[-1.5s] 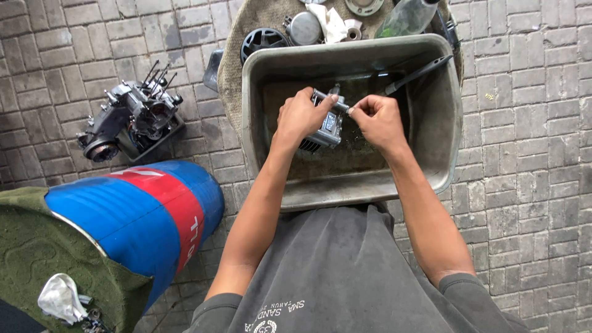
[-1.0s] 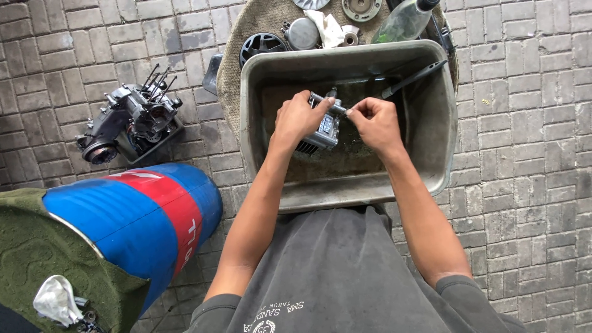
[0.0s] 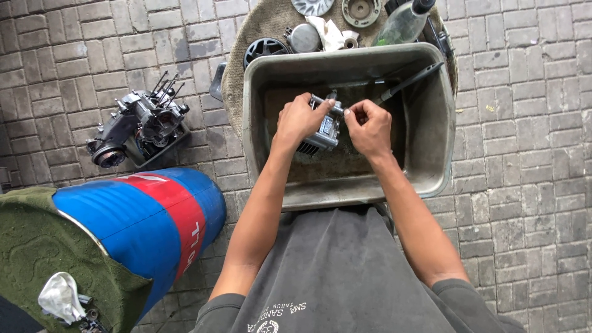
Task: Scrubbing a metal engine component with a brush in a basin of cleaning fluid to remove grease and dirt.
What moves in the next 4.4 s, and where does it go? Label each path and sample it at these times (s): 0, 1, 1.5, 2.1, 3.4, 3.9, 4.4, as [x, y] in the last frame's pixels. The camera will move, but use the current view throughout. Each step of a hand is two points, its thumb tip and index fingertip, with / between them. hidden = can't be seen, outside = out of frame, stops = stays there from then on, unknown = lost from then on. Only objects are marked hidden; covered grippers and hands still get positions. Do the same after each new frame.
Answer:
finned metal cylinder head: [320, 127] [326, 129] [328, 133] [331, 127] stops
small grey piece of sandpaper: [344, 112] [403, 146] [375, 153] [349, 123] stops
left hand: [331, 103]/[317, 109] [330, 107]/[314, 116] [329, 118]/[316, 130] [334, 110]/[319, 122] [334, 106]/[323, 121] stops
right hand: [350, 111]/[347, 115] [405, 144]/[398, 149] [383, 156]/[381, 155] [353, 123]/[354, 123] [349, 122]/[350, 125] stops

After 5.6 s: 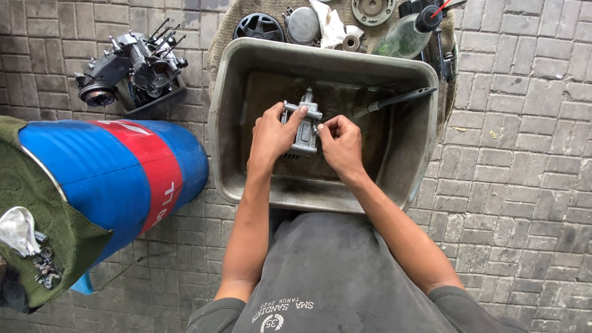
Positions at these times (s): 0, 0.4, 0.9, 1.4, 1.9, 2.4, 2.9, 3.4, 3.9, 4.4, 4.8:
finned metal cylinder head: [302, 129] [303, 129] [302, 132] [302, 130] [302, 131] [310, 132] [305, 132] [305, 133] [307, 135] [304, 135] [306, 140]
small grey piece of sandpaper: [318, 128] [324, 127] [320, 127] [319, 128] [320, 128] [321, 128] [321, 128] [330, 132] [329, 132] [321, 134] [335, 145]
left hand: [305, 110]/[295, 124] [305, 111]/[297, 121] [304, 113]/[296, 124] [305, 112]/[296, 123] [306, 112]/[296, 123] [313, 114]/[300, 110] [307, 115]/[298, 124] [313, 117]/[300, 123] [313, 119]/[301, 125] [311, 120]/[298, 127] [308, 122]/[296, 127]
right hand: [321, 127]/[320, 129] [329, 127]/[330, 128] [323, 127]/[323, 130] [323, 127]/[323, 129] [323, 128]/[324, 130] [345, 135]/[345, 137] [327, 130]/[325, 131] [335, 134]/[335, 135] [334, 134]/[332, 135] [325, 134]/[324, 135] [340, 148]/[340, 149]

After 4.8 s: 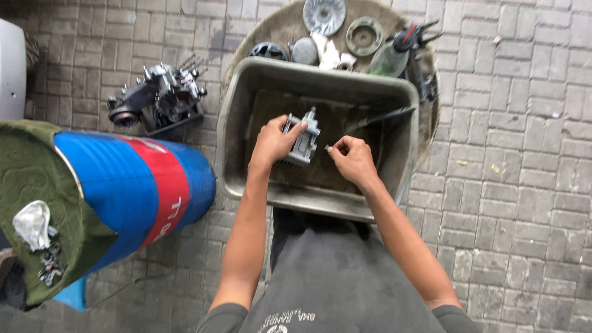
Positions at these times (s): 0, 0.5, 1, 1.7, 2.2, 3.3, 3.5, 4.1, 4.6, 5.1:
finned metal cylinder head: [300, 141] [302, 140] [297, 137] [293, 134] [293, 133] [296, 132] [296, 132] [291, 138] [290, 134] [290, 130]
dark-handled paintbrush: [381, 118] [381, 118] [381, 118] [351, 133] [340, 145] [357, 133] [339, 134] [362, 142] [377, 104] [369, 106]
left hand: [302, 123]/[292, 129] [306, 125]/[295, 134] [297, 117]/[289, 125] [298, 117]/[289, 128] [297, 116]/[290, 128] [299, 118]/[290, 129] [300, 117]/[291, 128] [294, 127]/[287, 132] [278, 133]/[277, 132] [277, 127]/[271, 119]
right hand: [331, 151]/[332, 153] [322, 145]/[321, 141] [355, 117]/[373, 122] [336, 137]/[338, 135] [328, 142]/[328, 137] [345, 136]/[347, 129] [325, 136]/[327, 128] [350, 143]/[353, 141] [368, 111]/[378, 119] [324, 149]/[323, 141]

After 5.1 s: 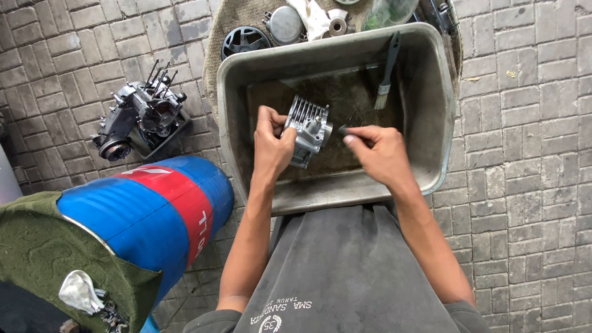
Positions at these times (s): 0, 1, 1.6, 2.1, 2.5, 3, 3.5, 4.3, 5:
small grey piece of sandpaper: [343, 131] [325, 139] [326, 135] [325, 134] [327, 134] [326, 137] [325, 134] [324, 137] [321, 141]
left hand: [291, 133]/[281, 125] [301, 119]/[294, 103] stops
right hand: [350, 139]/[346, 130] [328, 145]/[329, 151] [328, 139]/[330, 146] [328, 137]/[331, 142] [333, 136]/[335, 144] [328, 140]/[332, 144] [327, 137]/[329, 142] [325, 140]/[328, 145] [322, 139]/[325, 147]

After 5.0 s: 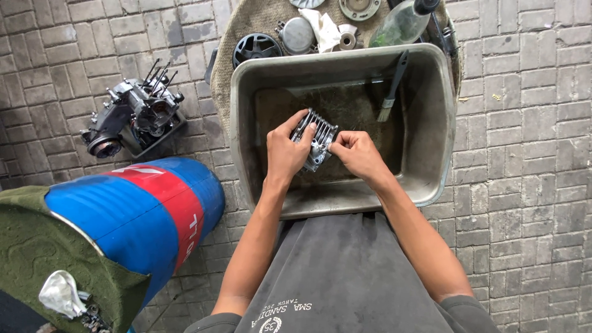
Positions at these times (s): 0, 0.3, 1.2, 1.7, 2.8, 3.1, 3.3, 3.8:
dark-handled paintbrush: [394, 86] [394, 86] [394, 86] [394, 87] [360, 155] [360, 156] [366, 160] [368, 151]
small grey piece of sandpaper: [329, 146] [331, 142] [336, 132] hidden hidden hidden hidden hidden
right hand: [330, 145]/[333, 152] [334, 142]/[337, 150] [338, 135]/[341, 142] [385, 90]/[403, 96] [341, 146]/[341, 140] [346, 147]/[347, 144] [344, 149]/[346, 147] [346, 138]/[350, 137]

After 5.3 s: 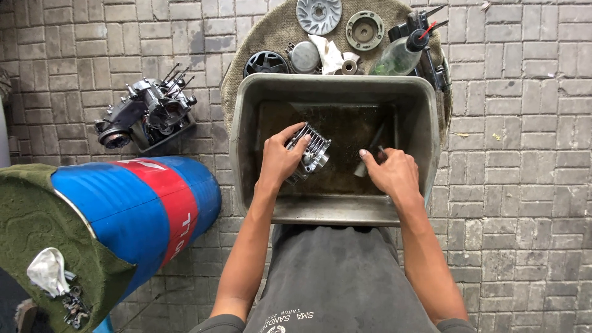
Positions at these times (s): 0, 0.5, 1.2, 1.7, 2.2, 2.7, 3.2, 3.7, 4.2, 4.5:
thin metal scraper blade: [382, 152] [358, 150] [354, 139] [355, 137] [355, 146] [354, 143] [355, 139] [355, 141] [365, 126] [354, 113]
right hand: [366, 153]/[380, 163] [337, 145]/[335, 146] [331, 139]/[338, 144] [342, 136]/[341, 140] [334, 142]/[337, 146] [336, 138]/[335, 142] [334, 138]/[334, 143] [328, 140]/[334, 141] [361, 129]/[355, 122] [343, 123]/[340, 117]

